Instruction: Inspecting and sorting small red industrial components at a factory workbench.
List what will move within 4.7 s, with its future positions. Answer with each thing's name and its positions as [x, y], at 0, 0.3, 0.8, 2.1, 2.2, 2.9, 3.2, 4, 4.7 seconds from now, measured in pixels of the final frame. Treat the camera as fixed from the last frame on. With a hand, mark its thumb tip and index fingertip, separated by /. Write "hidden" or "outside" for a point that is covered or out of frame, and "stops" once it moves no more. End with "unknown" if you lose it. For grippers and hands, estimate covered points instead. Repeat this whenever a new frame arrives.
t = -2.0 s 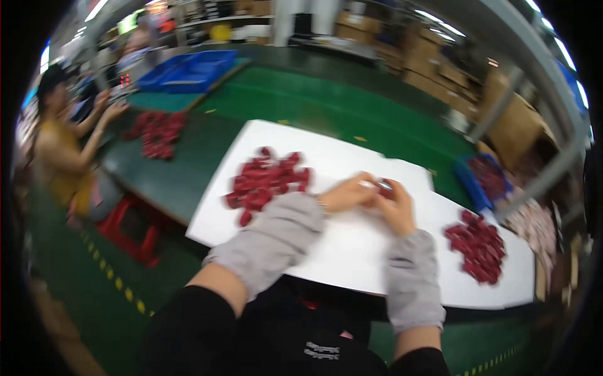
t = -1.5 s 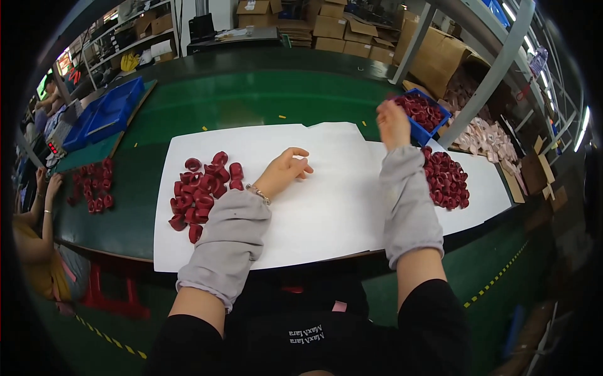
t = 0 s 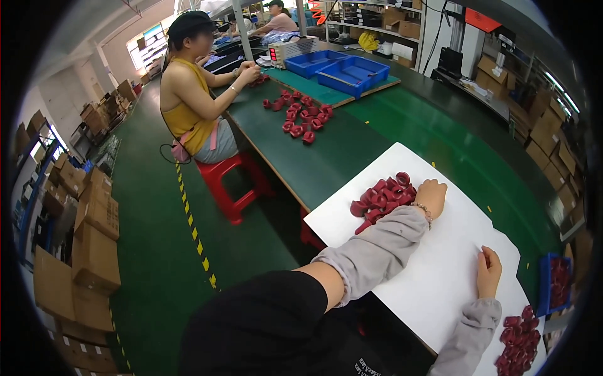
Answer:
left hand: [437, 197]/[439, 194] [460, 205]/[470, 201] [479, 252]/[480, 249] [481, 248]/[481, 253] [482, 250]/[482, 255] [477, 250]/[482, 250] [474, 251]/[479, 251] [471, 248]/[470, 253] [477, 253]/[476, 259]
right hand: [483, 256]/[483, 249] [483, 254]/[481, 248] [486, 252]/[488, 239] [480, 254]/[485, 239] [481, 255]/[487, 240] [480, 259]/[488, 239] [476, 260]/[484, 240] [473, 254]/[478, 238] [480, 259]/[485, 244]

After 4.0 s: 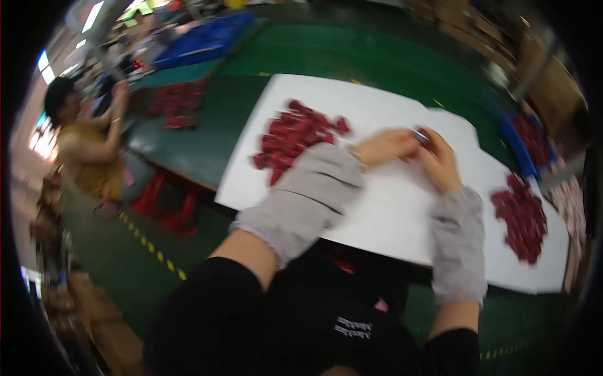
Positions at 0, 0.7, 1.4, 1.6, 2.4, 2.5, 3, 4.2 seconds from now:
red ring-shaped counter: [423, 138] [436, 142] [435, 143] [436, 144] [437, 144] [436, 145] [435, 142] [426, 142]
left hand: [417, 144]/[420, 149] [427, 147]/[430, 154] [427, 149]/[431, 155] [427, 148]/[430, 155] [429, 150]/[433, 156] [429, 150]/[433, 156] [428, 148]/[431, 154] [422, 148]/[426, 149]
right hand: [423, 150]/[422, 131] [435, 152]/[433, 134] [436, 154]/[434, 135] [436, 153]/[434, 135] [429, 151]/[432, 136] [429, 151]/[432, 135] [427, 151]/[429, 132] [418, 154]/[422, 132]

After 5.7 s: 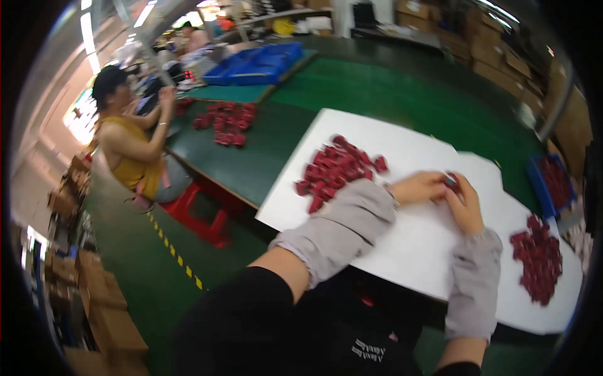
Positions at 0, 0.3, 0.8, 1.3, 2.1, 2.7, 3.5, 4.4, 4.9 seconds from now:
red ring-shaped counter: [451, 182] [447, 177] [447, 180] [449, 179] [532, 187] hidden hidden hidden hidden
red ring-shaped counter: [381, 164] [381, 164] [381, 164] [381, 164] [391, 169] [398, 173] [438, 177] [449, 177] [449, 179]
left hand: [444, 188]/[449, 188] [442, 186]/[449, 180] [442, 187]/[449, 185] [443, 180]/[448, 184] [401, 163]/[406, 154] [400, 164]/[399, 151] [431, 179]/[438, 173] [442, 183]/[448, 180] [442, 185]/[449, 181]
right hand: [447, 191]/[447, 173] [446, 190]/[447, 170] [444, 195]/[445, 172] [445, 192]/[448, 172] [525, 186]/[518, 177] [445, 192]/[445, 182] [437, 192]/[443, 177] [451, 188]/[449, 168] [449, 191]/[449, 170]

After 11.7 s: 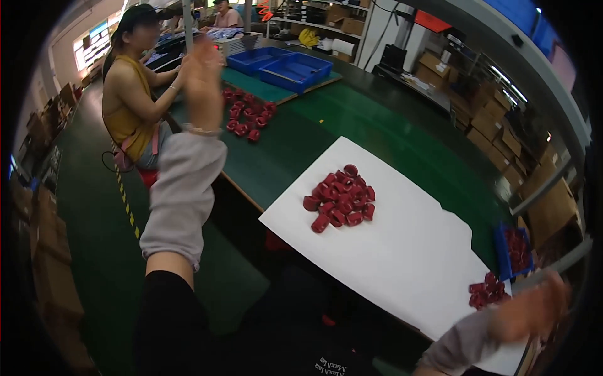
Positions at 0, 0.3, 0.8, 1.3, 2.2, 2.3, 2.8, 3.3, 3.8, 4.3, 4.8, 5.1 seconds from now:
handful of red rings: [247, 128] [245, 125] [278, 149] [350, 168] [367, 178] [367, 178] [367, 178] hidden hidden hidden hidden hidden
handful of red rings: hidden hidden [260, 105] [260, 105] [246, 99] [248, 101] [331, 155] [348, 161] hidden hidden hidden hidden
red ring-shaped counter: [367, 212] [367, 212] [367, 212] [367, 212] [367, 212] [367, 212] [367, 212] [367, 212] [403, 239] [442, 233] [441, 224] [440, 224]
left hand: [233, 80]/[222, 65] [250, 119]/[236, 106] [293, 143]/[281, 135] [359, 170]/[355, 166] [266, 103]/[253, 92] [265, 106]/[254, 98] [340, 159]/[335, 152] [367, 253]/[377, 252] [358, 231]/[362, 230] [437, 245]/[437, 235] [429, 237]/[429, 240] [427, 237]/[430, 239]

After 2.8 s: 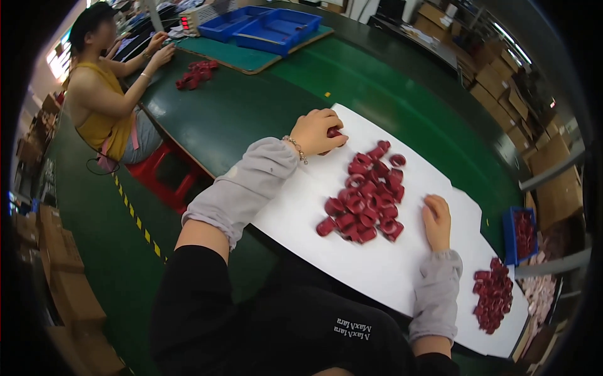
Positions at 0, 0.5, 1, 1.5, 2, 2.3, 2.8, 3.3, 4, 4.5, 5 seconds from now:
handful of red rings: [330, 134] [350, 148] hidden hidden hidden hidden hidden hidden hidden hidden hidden
red ring-shaped counter: [393, 230] [393, 230] [413, 244] [454, 238] [455, 230] [454, 229] [456, 231] [466, 231] stops
left hand: [341, 137]/[335, 128] [372, 251]/[384, 250] [363, 224]/[368, 224] [447, 238]/[448, 225] [440, 227]/[439, 229] [438, 227]/[440, 227] [438, 234]/[441, 233] [434, 230]/[441, 225] stops
right hand: [427, 210]/[427, 201] [407, 237]/[409, 224] [409, 234]/[411, 227] [453, 226]/[447, 218] [445, 229]/[448, 211] [442, 231]/[447, 211] [439, 235]/[445, 217] [439, 236]/[446, 214] [438, 235]/[444, 214] stops

